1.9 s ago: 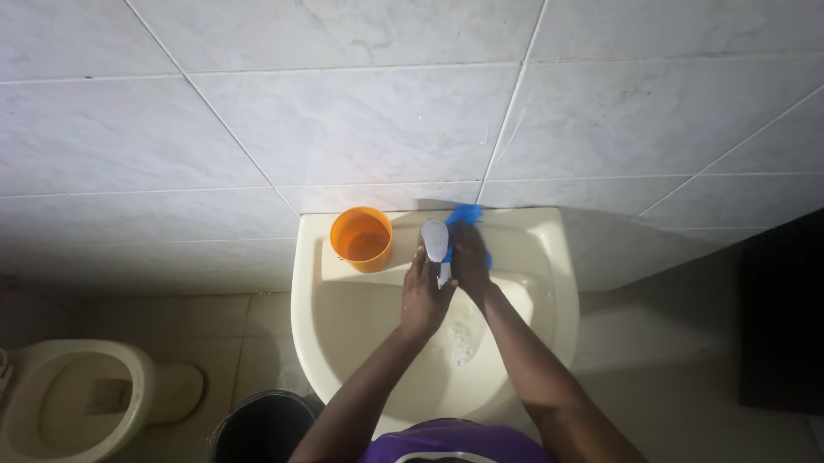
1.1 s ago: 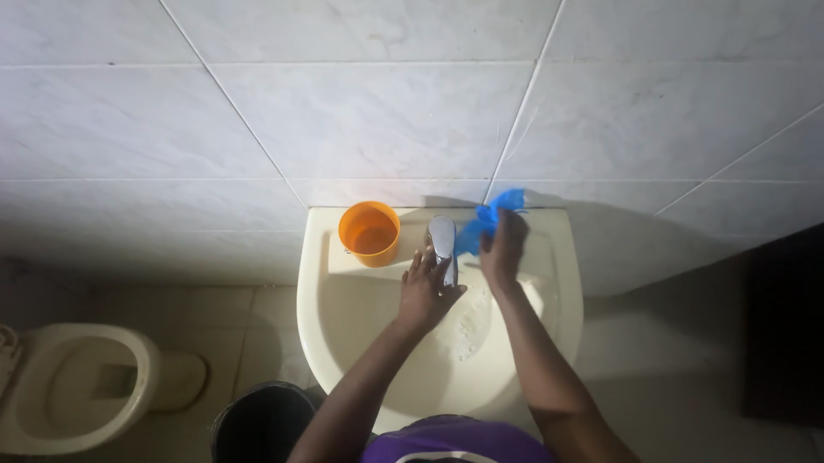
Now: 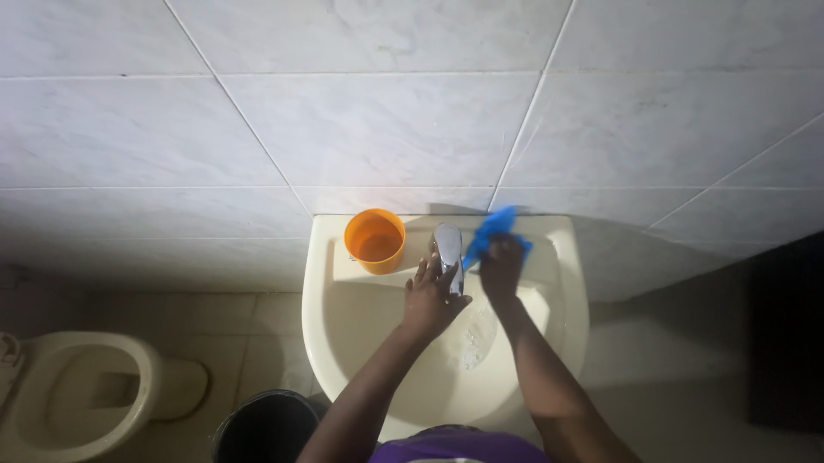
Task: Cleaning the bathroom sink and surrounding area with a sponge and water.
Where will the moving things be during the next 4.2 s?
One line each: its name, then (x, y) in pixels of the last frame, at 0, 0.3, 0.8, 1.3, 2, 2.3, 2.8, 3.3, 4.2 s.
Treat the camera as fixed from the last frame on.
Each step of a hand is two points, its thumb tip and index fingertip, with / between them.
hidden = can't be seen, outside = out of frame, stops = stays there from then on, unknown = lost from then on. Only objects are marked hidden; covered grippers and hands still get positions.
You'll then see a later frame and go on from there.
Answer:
blue mesh sponge cloth: (496, 235) (481, 230) (468, 237) (494, 244) (458, 295) (462, 315) (460, 327) (469, 254) (484, 240)
left hand: (469, 303)/(455, 264) (471, 300)/(458, 261) (470, 298)/(459, 266) (458, 275)/(459, 260) stops
right hand: (477, 251)/(482, 237) (460, 251)/(466, 237) (461, 261)/(463, 249) (484, 260)/(484, 248) (453, 304)/(458, 285) (430, 347)/(423, 310) (446, 319)/(449, 307) (466, 251)/(468, 246) (476, 246)/(484, 231)

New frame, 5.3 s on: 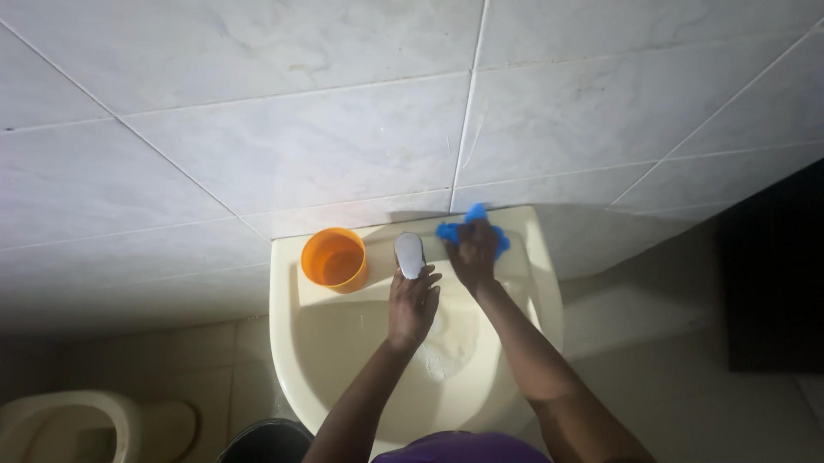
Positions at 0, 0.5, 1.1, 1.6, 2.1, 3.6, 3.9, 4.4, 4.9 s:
blue mesh sponge cloth: (474, 231) (470, 235) (477, 231) (454, 236) (477, 234) (494, 245) (505, 236) (455, 243) (452, 246)
right hand: (445, 242)/(457, 229) (448, 251)/(451, 229) (455, 245)/(459, 226) (431, 255)/(435, 230) (459, 244)/(462, 231) (473, 250)/(488, 230) (482, 244)/(495, 224) (435, 264)/(436, 239) (432, 259)/(437, 238)

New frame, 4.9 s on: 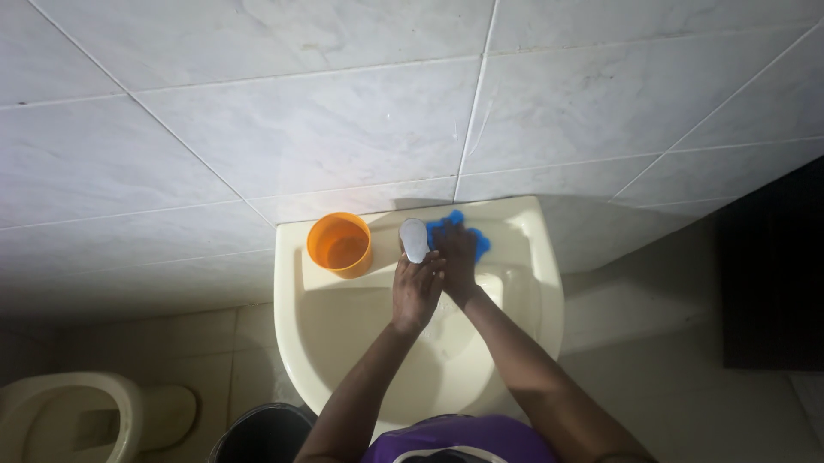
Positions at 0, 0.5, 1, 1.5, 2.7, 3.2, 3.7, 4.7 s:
blue mesh sponge cloth: (456, 235) (488, 233) (458, 246) (459, 240) (459, 245) (458, 248) (455, 256) (439, 326)
right hand: (436, 248)/(441, 227) (464, 234)/(473, 222) (435, 265)/(434, 245) (433, 258)/(433, 239) (428, 261)/(433, 238) (430, 269)/(434, 246) (429, 277)/(435, 255) (429, 319)/(431, 307)

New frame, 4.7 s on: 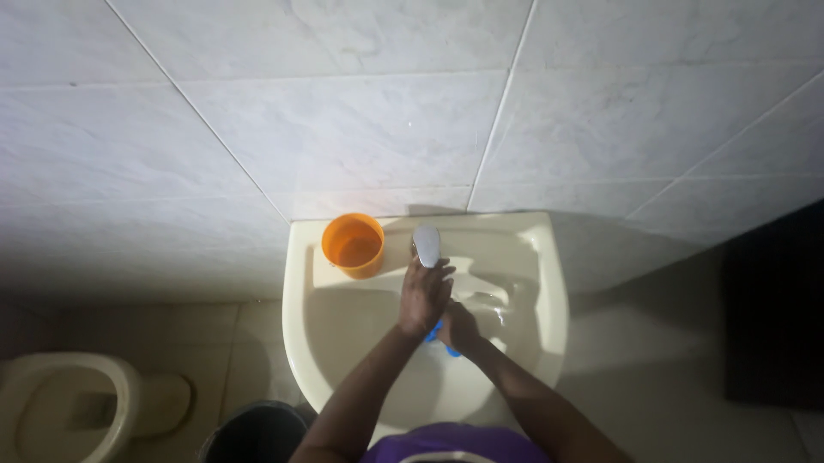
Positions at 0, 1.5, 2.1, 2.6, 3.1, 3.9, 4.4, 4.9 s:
blue mesh sponge cloth: (443, 333) (492, 247) (460, 232) (458, 232) (512, 232) (510, 244) (486, 245) (476, 236)
right hand: (433, 326)/(436, 314) (468, 254)/(481, 233) (444, 245)/(443, 223) (438, 249)/(434, 230) (492, 241)/(503, 217) (490, 246)/(509, 225) (462, 254)/(476, 228) (454, 248)/(466, 219)

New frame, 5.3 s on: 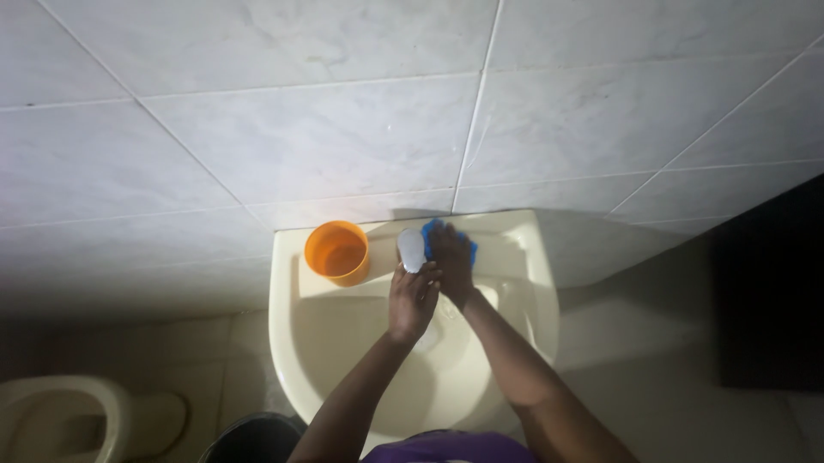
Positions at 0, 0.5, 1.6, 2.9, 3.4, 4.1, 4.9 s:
blue mesh sponge cloth: (447, 240) (463, 235) (457, 249) (493, 226) (506, 222) (514, 231) (507, 220)
right hand: (426, 259)/(431, 230) (437, 244)/(450, 219) (438, 261)/(445, 235) (468, 236)/(487, 210) (480, 230)/(504, 203) (502, 226)/(526, 214) (483, 228)/(507, 203)

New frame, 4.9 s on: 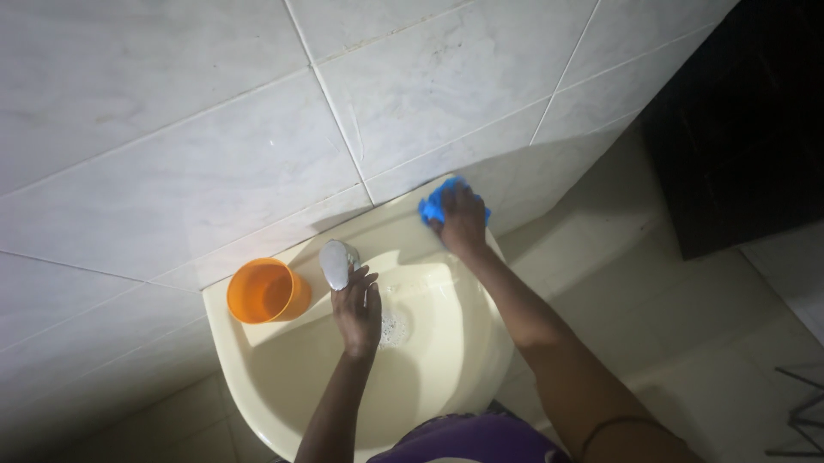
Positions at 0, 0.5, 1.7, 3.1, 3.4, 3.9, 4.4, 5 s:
blue mesh sponge cloth: (451, 205) (411, 227) (369, 256) (328, 363) (325, 362) (294, 354) (271, 378) (271, 378)
orange plastic cup: (266, 291) (266, 291) (266, 291) (266, 291) (244, 276) (272, 329) (314, 321) (369, 309)
left hand: (372, 285)/(374, 278) (371, 287)/(373, 280) (373, 287)/(373, 277) (276, 307)/(248, 316) (257, 286)/(240, 294) (282, 351)/(267, 344) (317, 346)/(288, 325) (366, 341)/(340, 323)
right hand: (430, 219)/(446, 187) (387, 237)/(408, 205) (373, 274)/(377, 245) (343, 348)/(349, 335) (338, 346)/(351, 336) (334, 329)/(339, 327) (354, 314)/(357, 299) (414, 284)/(417, 288)

